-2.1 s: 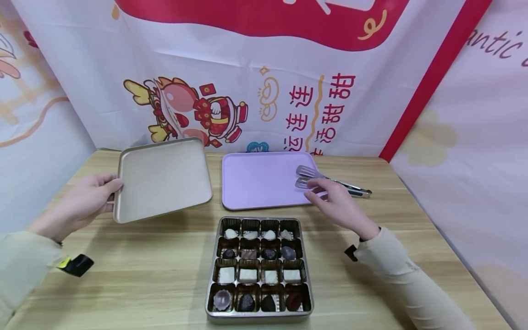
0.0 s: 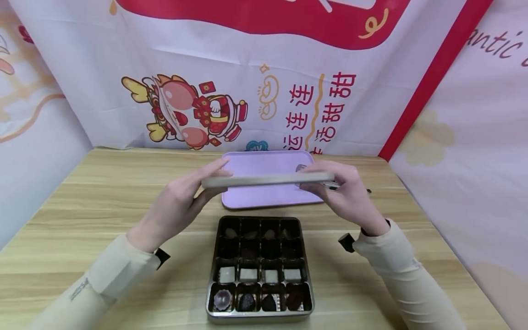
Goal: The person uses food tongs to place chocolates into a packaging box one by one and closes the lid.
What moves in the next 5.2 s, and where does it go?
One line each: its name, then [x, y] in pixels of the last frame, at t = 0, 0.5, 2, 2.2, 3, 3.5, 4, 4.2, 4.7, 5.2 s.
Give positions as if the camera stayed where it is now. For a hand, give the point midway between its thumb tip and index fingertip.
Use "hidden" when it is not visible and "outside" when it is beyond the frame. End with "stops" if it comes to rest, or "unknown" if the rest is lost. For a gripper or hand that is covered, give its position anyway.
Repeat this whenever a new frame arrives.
square metal tin lid: [268, 180] [270, 180] [262, 252] [260, 256] [260, 263] stops
left hand: [220, 176] [228, 166] [227, 213] [229, 215] [227, 227] [224, 221] [224, 216] [227, 211] [237, 211] [236, 208]
right hand: [298, 182] [307, 162] [285, 222] [289, 230] [287, 230] [285, 224] [287, 218] [283, 212] [270, 209] [269, 209]

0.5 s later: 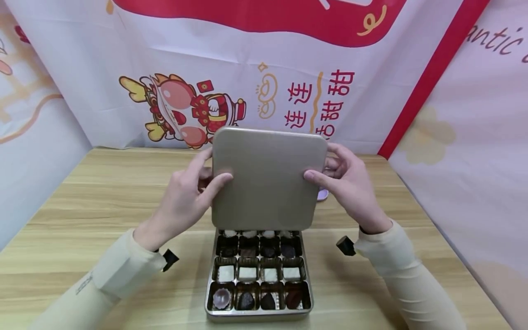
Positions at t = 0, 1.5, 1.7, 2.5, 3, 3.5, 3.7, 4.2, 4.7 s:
square metal tin lid: [267, 179] [261, 251] [259, 255] [259, 262] stops
left hand: [225, 166] [225, 212] [227, 214] [225, 226] [222, 220] [222, 215] [226, 210] [235, 210] [235, 207]
right hand: [305, 161] [283, 221] [287, 229] [285, 229] [284, 223] [285, 217] [282, 211] [268, 208] [268, 208]

